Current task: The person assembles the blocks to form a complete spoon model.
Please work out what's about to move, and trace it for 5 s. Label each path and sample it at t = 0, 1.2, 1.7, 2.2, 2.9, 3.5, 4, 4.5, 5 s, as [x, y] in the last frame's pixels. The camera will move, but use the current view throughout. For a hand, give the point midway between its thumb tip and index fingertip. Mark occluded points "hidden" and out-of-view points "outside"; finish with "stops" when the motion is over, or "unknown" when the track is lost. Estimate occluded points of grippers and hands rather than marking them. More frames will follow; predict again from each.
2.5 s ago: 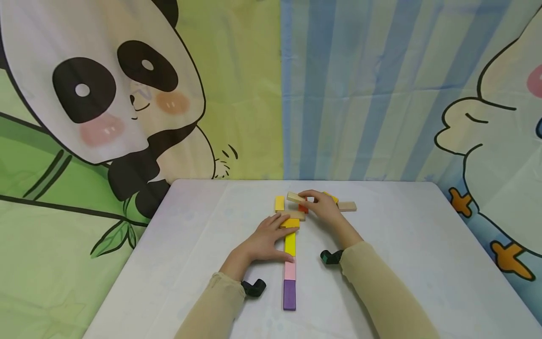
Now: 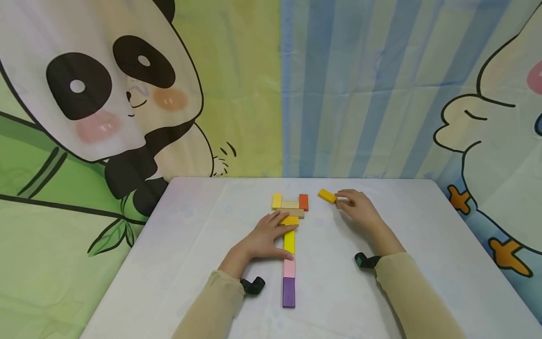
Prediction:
tan wooden block: [345, 202] [335, 197] [297, 193] [290, 196] stops
yellow rectangular block: [327, 196] [327, 196] [327, 196] [327, 196] [327, 196] [327, 196] [326, 195] [300, 186] [288, 189]
right hand: [336, 200] [337, 198] [298, 193] [290, 196] [292, 198] [316, 192] [328, 196] [303, 187] [292, 191]

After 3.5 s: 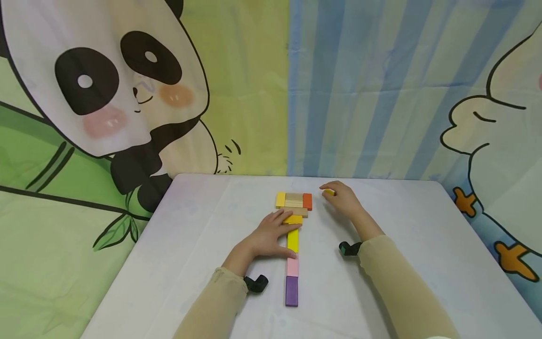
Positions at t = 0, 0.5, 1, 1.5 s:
yellow rectangular block: [330, 193] [331, 195] [305, 186] [293, 188]
right hand: [320, 192] [332, 196] [307, 186] [296, 190]

